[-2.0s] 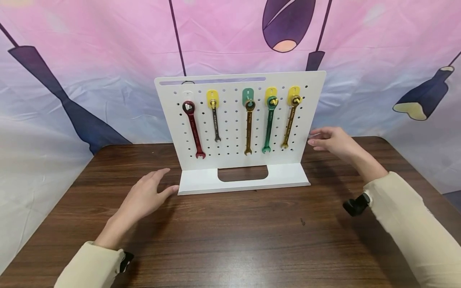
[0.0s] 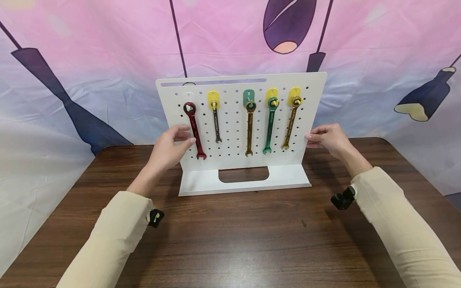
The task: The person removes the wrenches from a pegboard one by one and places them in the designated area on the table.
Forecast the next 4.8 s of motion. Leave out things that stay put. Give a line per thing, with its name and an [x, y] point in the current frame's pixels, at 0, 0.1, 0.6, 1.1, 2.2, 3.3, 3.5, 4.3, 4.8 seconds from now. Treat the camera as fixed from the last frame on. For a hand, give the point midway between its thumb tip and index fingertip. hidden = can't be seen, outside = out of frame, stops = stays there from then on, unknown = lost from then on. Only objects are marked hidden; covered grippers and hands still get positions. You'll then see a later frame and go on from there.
red wrench: [195, 131] [195, 131] [196, 131] [195, 135] [192, 141] [210, 169] [221, 174] [253, 196] [263, 208]
left hand: [185, 133] [185, 130] [186, 124] [184, 125] [181, 126] [199, 152] [211, 158] [244, 178] [254, 190]

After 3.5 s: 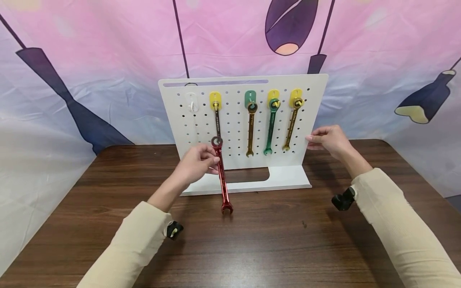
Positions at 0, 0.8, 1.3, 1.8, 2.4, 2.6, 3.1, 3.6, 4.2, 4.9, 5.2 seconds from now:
red wrench: [222, 174] [254, 196] [264, 209] [269, 220] [269, 226] [268, 228] stops
left hand: [212, 158] [245, 179] [254, 190] [259, 200] [259, 206] [258, 209] [257, 212] [256, 211] [250, 200] [230, 170] [221, 156]

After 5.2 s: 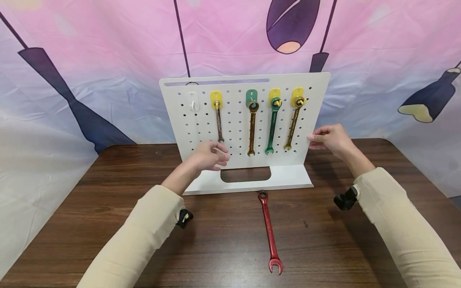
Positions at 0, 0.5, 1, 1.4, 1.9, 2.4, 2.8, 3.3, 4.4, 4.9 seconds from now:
small silver wrench: [219, 123] [219, 123] [219, 123] [220, 123] [220, 126] [222, 131] [222, 133] [222, 135] [222, 130] [227, 147]
left hand: [222, 155] [208, 134] [209, 122] [211, 119] [212, 120] [213, 123] [213, 125] [213, 125] [214, 121] [219, 137]

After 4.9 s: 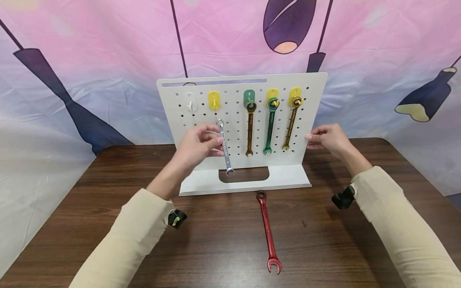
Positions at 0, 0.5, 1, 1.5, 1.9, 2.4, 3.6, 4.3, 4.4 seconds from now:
small silver wrench: [225, 147] [234, 172] [242, 188] [249, 201] [252, 205] [249, 213] [245, 218] stops
left hand: [217, 137] [226, 161] [234, 177] [240, 189] [241, 193] [241, 200] [239, 207] stops

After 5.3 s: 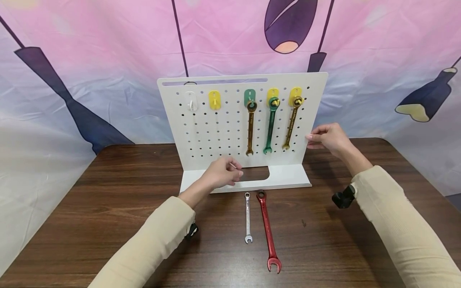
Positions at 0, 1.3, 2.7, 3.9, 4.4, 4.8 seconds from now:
gold wrench: [251, 129] [251, 129] [256, 139] [254, 152] [245, 175] [236, 189]
left hand: [236, 173] [246, 132] [252, 131] [248, 146] [239, 169] [230, 183]

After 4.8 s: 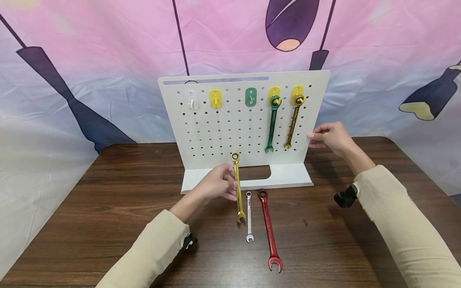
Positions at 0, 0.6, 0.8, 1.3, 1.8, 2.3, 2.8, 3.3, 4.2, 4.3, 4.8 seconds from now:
gold wrench: [238, 188] [232, 202] [231, 208] [231, 223] [230, 226] stops
left hand: [232, 182] [225, 194] [224, 200] [223, 214] [223, 217] [222, 217] [223, 217] [225, 210] [240, 178] [241, 173] [252, 152]

